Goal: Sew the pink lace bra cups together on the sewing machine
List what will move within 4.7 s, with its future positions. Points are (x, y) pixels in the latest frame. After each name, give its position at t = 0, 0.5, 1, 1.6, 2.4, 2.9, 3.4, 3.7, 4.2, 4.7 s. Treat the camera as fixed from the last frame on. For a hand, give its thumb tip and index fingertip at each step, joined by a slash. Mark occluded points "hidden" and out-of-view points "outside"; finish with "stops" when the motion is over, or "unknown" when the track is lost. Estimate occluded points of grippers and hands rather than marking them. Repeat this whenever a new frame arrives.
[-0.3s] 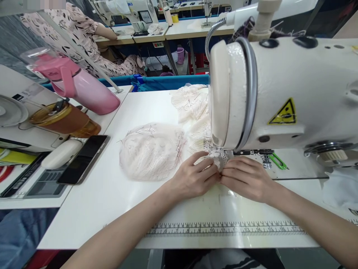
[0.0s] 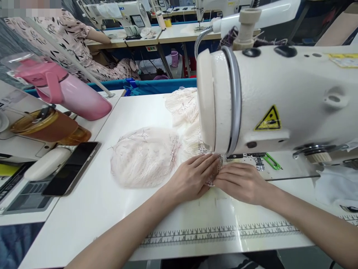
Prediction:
pink lace bra cup: (199, 153) (199, 153) (200, 154) (202, 154) (200, 152) (198, 148) (196, 146) stops
left hand: (213, 180)/(221, 163) (207, 177)/(220, 161) (211, 177)/(220, 161) (214, 177)/(220, 160) (216, 177)/(221, 169) (211, 168)/(213, 166) (209, 165)/(212, 163) (211, 169)/(217, 161) (214, 172)/(220, 161) (214, 169)/(220, 163)
right hand: (221, 182)/(215, 185) (220, 182)/(214, 185) (225, 178)/(219, 183) (232, 169)/(229, 176) (230, 167)/(227, 168) (228, 169)/(219, 172) (231, 165)/(220, 167) (231, 163)/(224, 165) (234, 160)/(221, 156) (231, 163)/(219, 159)

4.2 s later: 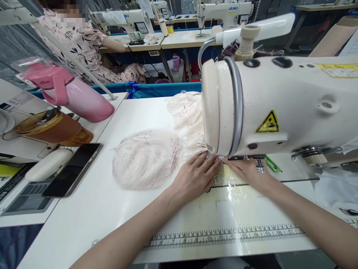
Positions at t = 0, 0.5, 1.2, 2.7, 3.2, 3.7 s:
pink lace bra cup: (147, 158) (147, 158) (147, 158) (150, 153) (150, 160) outside
left hand: (215, 174)/(220, 163) (215, 171)/(221, 165) (215, 170)/(219, 161) (157, 166)/(160, 169) (146, 167)/(152, 171) unknown
right hand: (235, 162)/(222, 158) (231, 165)/(220, 162) (226, 171)/(220, 160) unknown

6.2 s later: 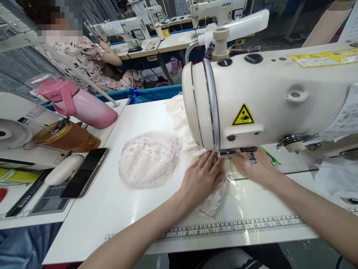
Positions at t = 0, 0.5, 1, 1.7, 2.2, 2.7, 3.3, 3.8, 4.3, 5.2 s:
pink lace bra cup: (209, 183) (206, 175) (208, 168) (208, 166) (206, 165) (208, 164) (201, 159) (201, 156) (202, 156) (201, 153)
left hand: (224, 173)/(223, 158) (210, 213)/(212, 208) (213, 185)/(219, 180) (212, 179)/(221, 179) (207, 181)/(221, 178) (215, 178)/(226, 171) (208, 176)/(214, 174) (206, 171)/(213, 167) (209, 173)/(218, 161) (212, 172)/(222, 163)

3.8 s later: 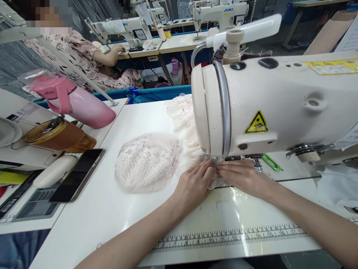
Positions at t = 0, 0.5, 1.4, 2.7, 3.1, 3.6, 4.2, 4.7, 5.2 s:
pink lace bra cup: (202, 160) (204, 160) (203, 157) (198, 151) (197, 149) (198, 151) (199, 150) (197, 147) (197, 145)
left hand: (208, 176)/(215, 171) (210, 178)/(220, 166) (214, 177)/(224, 167) (215, 180)/(218, 166) (212, 180)/(217, 165) (216, 179)/(217, 164) (218, 179)/(224, 168) (207, 176)/(216, 168) (207, 172)/(215, 164)
right hand: (226, 174)/(219, 176) (230, 172)/(221, 173) (233, 167)/(221, 166) (226, 173)/(219, 175) (227, 173)/(219, 175) (228, 170)/(224, 170) (234, 166)/(223, 167) (229, 171)/(218, 169) (228, 170)/(219, 171)

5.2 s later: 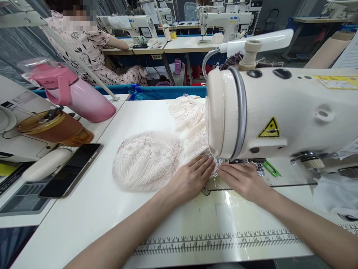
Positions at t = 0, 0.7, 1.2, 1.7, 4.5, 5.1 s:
pink lace bra cup: (199, 146) (199, 145) (199, 144) (200, 146) (199, 139) hidden
pink lace bra cup: (147, 161) (147, 161) (147, 161) (147, 161) (204, 175) (216, 199)
left hand: (208, 174)/(215, 166) (214, 176)/(216, 164) (217, 176)/(218, 163) (215, 176)/(220, 166) (192, 176)/(200, 183) (223, 186)/(225, 171)

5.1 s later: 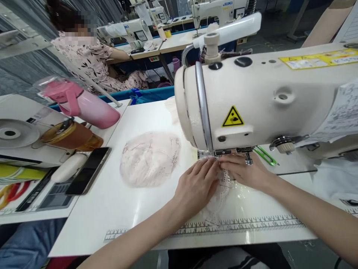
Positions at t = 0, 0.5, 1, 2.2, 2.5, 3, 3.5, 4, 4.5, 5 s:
pink lace bra cup: (214, 191) (208, 183) (207, 182) (207, 168) (208, 167) (205, 164) (205, 163) (200, 157) (197, 155) (198, 153)
left hand: (218, 178)/(219, 163) (214, 168)/(216, 160) (215, 168)/(218, 157) (206, 168)/(212, 175) (207, 171)/(220, 163) (207, 173)/(219, 161) (210, 172)/(220, 159) (205, 172)/(218, 163) (204, 169)/(213, 160) (208, 175)/(213, 159)
right hand: (233, 164)/(220, 168) (229, 162)/(217, 156) (227, 164)/(217, 156) (228, 167)/(219, 164) (227, 165)/(222, 168) (229, 164)/(222, 168) (231, 162)/(224, 168) (227, 163)/(219, 165) (223, 166)/(215, 168) (224, 166)/(217, 167)

